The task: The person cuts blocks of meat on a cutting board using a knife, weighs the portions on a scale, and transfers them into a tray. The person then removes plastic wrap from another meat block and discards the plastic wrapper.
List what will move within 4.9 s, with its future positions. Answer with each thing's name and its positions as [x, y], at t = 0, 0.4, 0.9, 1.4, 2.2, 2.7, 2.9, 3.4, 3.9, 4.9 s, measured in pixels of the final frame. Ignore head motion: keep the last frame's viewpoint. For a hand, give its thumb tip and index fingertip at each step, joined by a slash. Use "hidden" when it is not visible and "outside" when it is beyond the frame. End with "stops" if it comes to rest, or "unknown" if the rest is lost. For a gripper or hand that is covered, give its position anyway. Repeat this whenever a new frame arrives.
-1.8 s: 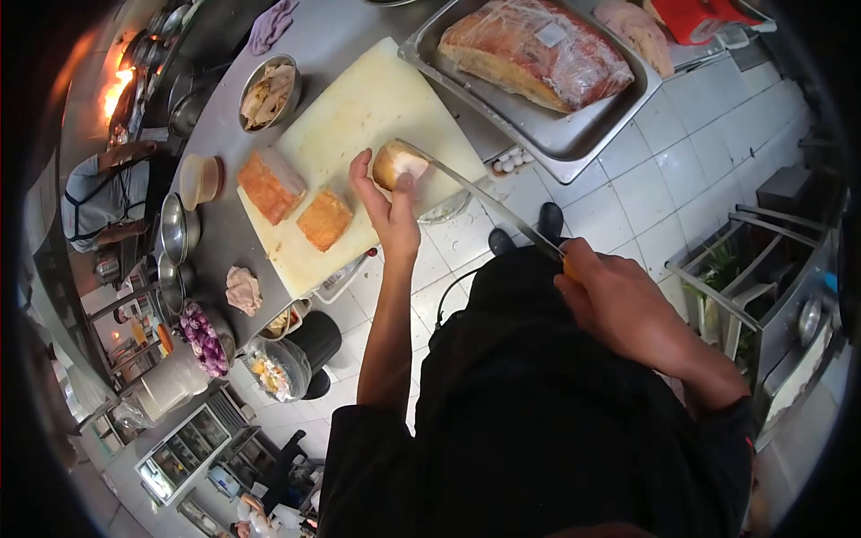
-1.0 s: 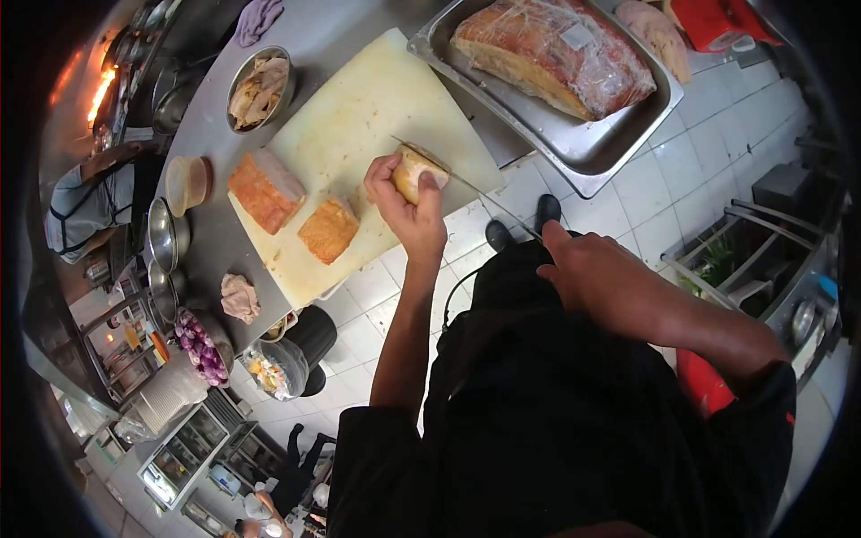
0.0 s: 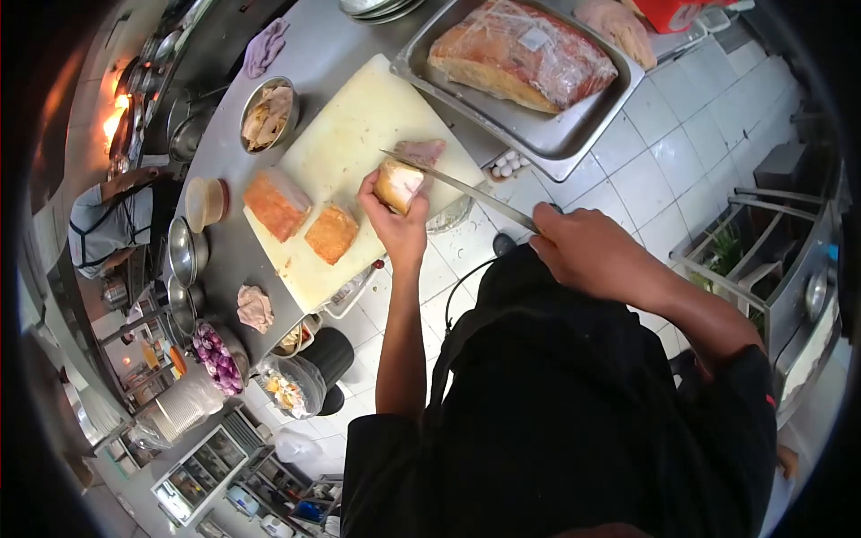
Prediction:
long knife with yellow handle: [491, 202] [508, 200] [504, 218] [471, 204] [451, 205] [450, 198] [456, 188] [713, 97] [790, 145] [781, 147]
trimmed pork belly chunk: [400, 184] [368, 196] [403, 191] [405, 192] [385, 188] [340, 206] [335, 209] outside outside outside
left hand: [418, 190]/[378, 167] [373, 211]/[355, 171] [423, 198]/[383, 173] [423, 202]/[387, 174] [398, 192]/[366, 173] [336, 225]/[319, 185] [322, 236]/[314, 183] outside unknown
right hand: [540, 239]/[550, 226] [580, 258]/[592, 248] [562, 257]/[572, 248] [524, 239]/[527, 232] [492, 235]/[492, 223] [488, 223]/[495, 213] [501, 217]/[514, 211] [739, 151]/[740, 163] [795, 173]/[790, 186] [783, 172]/[776, 176]

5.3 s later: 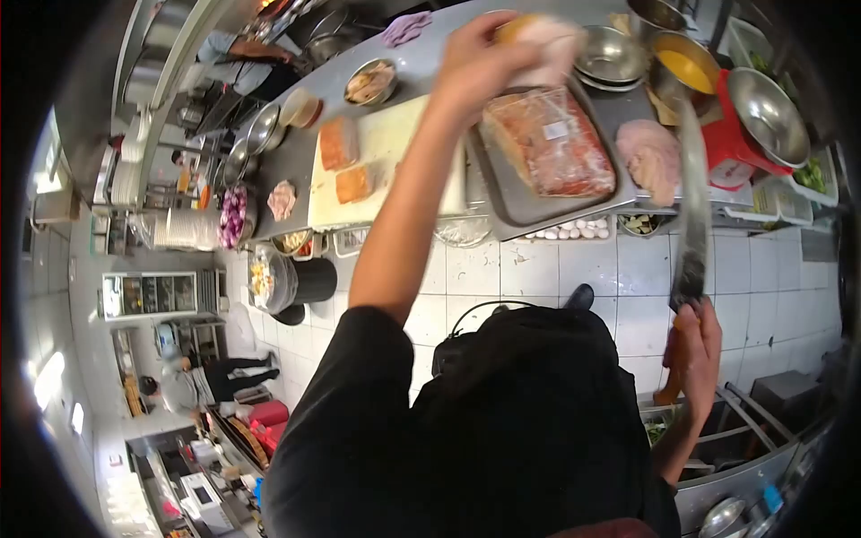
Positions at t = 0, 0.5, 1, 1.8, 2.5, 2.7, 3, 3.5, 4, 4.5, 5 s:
long knife with yellow handle: [691, 249] [471, 236] [476, 177] [422, 136] [408, 157] stops
trimmed pork belly chunk: [541, 48] [394, 181] [389, 185] [389, 185] [384, 188] [386, 186] [344, 260] [329, 362] [307, 472] [342, 530] [338, 527]
small pork belly chunk: [355, 183] [355, 183] [355, 183] [355, 183] [309, 217] [274, 297] [296, 395] [334, 470] outside outside outside
thin pink meat trimming: [437, 171] [437, 171] [436, 164] [352, 81] hidden hidden hidden hidden hidden hidden hidden
left hand: [543, 54]/[530, 24] [398, 189]/[379, 167] [448, 168]/[441, 155] [357, 90]/[345, 84] [295, 222]/[313, 205] [263, 311]/[271, 278] [290, 395]/[291, 383] [330, 469]/[339, 474] [353, 536]/outside outside outside
right hand: [685, 303]/[680, 314] [476, 256]/[486, 269] [478, 196]/[486, 209] [425, 168]/[431, 147] [391, 193]/[369, 174] [386, 199]/[373, 173] [339, 268]/[334, 241] [325, 372]/[321, 356] [311, 477]/[306, 472] [344, 534]/[341, 528] [340, 530]/[335, 522]

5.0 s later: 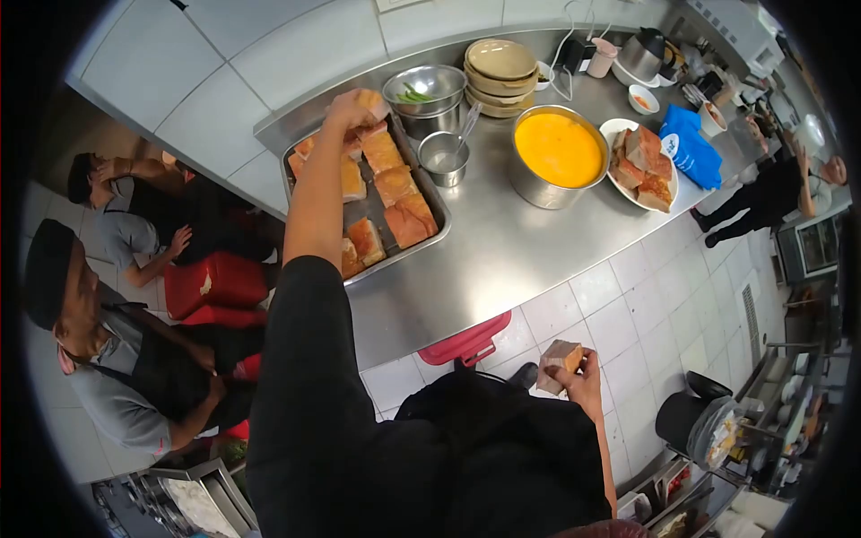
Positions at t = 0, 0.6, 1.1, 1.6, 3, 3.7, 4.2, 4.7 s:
trimmed pork belly chunk: [560, 364] [372, 200] [359, 208] hidden hidden hidden hidden hidden
left hand: [374, 111]/[357, 84] [297, 229]/[284, 204] [347, 212]/[348, 186] [479, 223]/[483, 189] outside outside unknown
right hand: [551, 364]/[572, 346] [361, 218]/[388, 170] [513, 280]/[526, 251] [592, 476]/[583, 476] outside outside outside outside

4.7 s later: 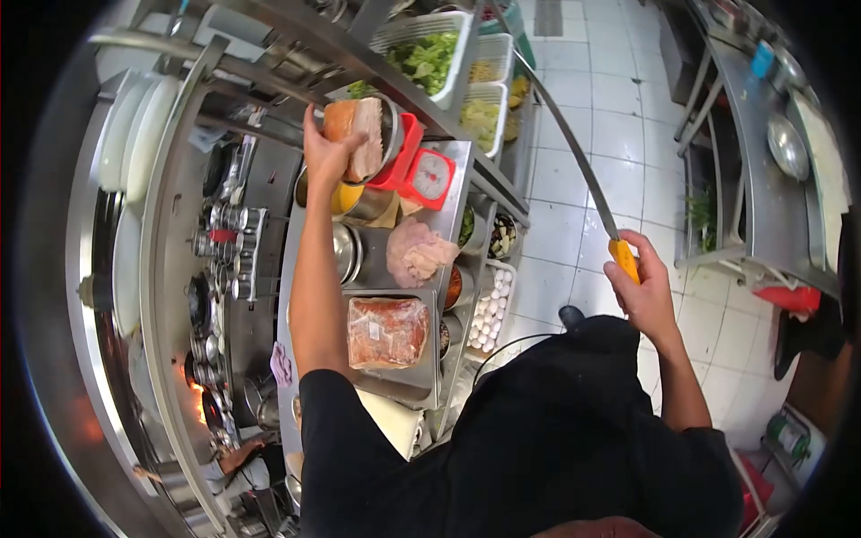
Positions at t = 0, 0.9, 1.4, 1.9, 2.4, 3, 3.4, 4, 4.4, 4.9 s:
long knife with yellow handle: [595, 188] [606, 192] [611, 193] [578, 207] [362, 481] outside outside [368, 529] [361, 528] outside
long pork belly block: [354, 136] [370, 140] [368, 137] [284, 167] [309, 443] [364, 461] stops
left hand: [361, 131]/[312, 100] [382, 148]/[322, 121] [385, 151]/[331, 124] [283, 174]/[283, 156] [310, 443]/[291, 422] [350, 472]/[332, 463] [350, 474]/[343, 469] [349, 466]/[344, 461] [354, 459]/[352, 459] [354, 458]/[351, 458]

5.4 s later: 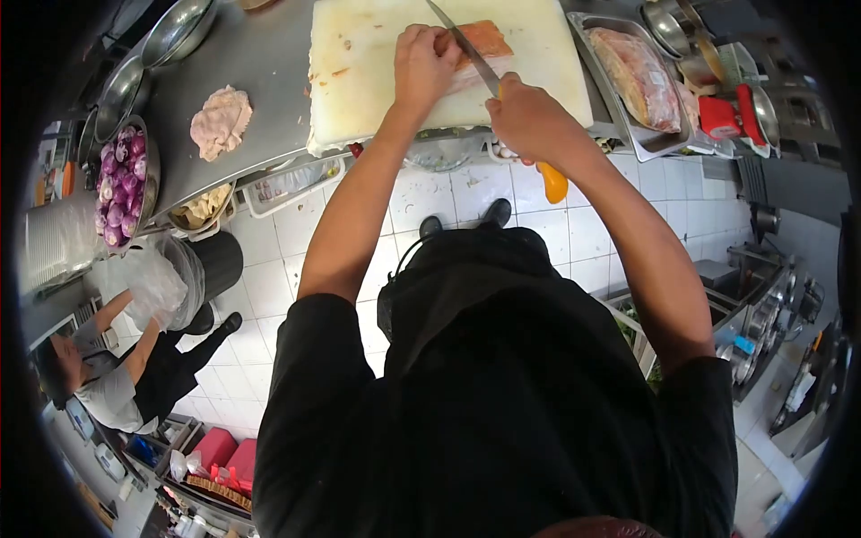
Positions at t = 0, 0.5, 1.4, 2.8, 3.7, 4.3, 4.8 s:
long knife with yellow handle: [490, 81] [494, 88] [497, 99] [500, 111] [675, 199] [737, 203] [737, 244]
long pork belly block: [471, 51] [472, 51] [464, 52] [460, 50] [482, 50] [766, 86] [759, 107]
left hand: [457, 40]/[445, 31] [457, 41]/[446, 30] outside [461, 79]/[463, 49] [489, 59]/[485, 15] [765, 99]/[771, 67] [764, 115]/[766, 95]
right hand: [495, 100]/[512, 105] [501, 110]/[522, 115] [500, 120]/[514, 114] [502, 138]/[516, 127] [677, 243]/[679, 242] [735, 232]/[731, 234] [733, 261]/[725, 263]

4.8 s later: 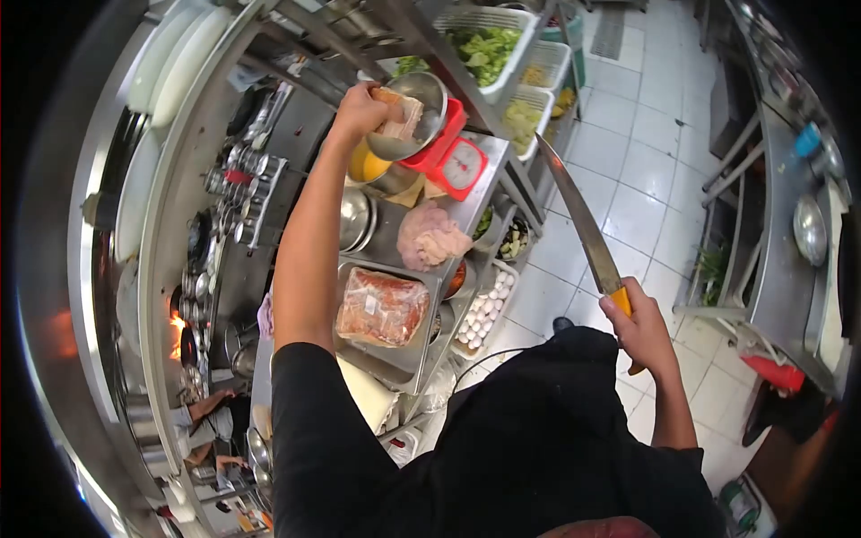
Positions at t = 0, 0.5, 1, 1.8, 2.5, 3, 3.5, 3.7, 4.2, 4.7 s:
long knife with yellow handle: [596, 253] [608, 244] [604, 238] [408, 344] [365, 449] [363, 445] [352, 432] [363, 439] [358, 428] [368, 432]
long pork belly block: [397, 113] [418, 117] [416, 118] [286, 372] [346, 416] stops
left hand: [400, 112]/[380, 84] [433, 121]/[410, 87] [434, 121]/[408, 85] [301, 379]/[266, 358] [332, 413]/[326, 407] [334, 408]/[332, 405] stops
right hand: [604, 297]/[614, 294] [616, 278]/[624, 277] [613, 270]/[621, 272] [441, 373]/[446, 365] [382, 464]/[384, 460] [379, 462]/[382, 455] [365, 446]/[371, 438] [373, 452]/[379, 445] [375, 444]/[381, 435] [380, 446]/[387, 437]

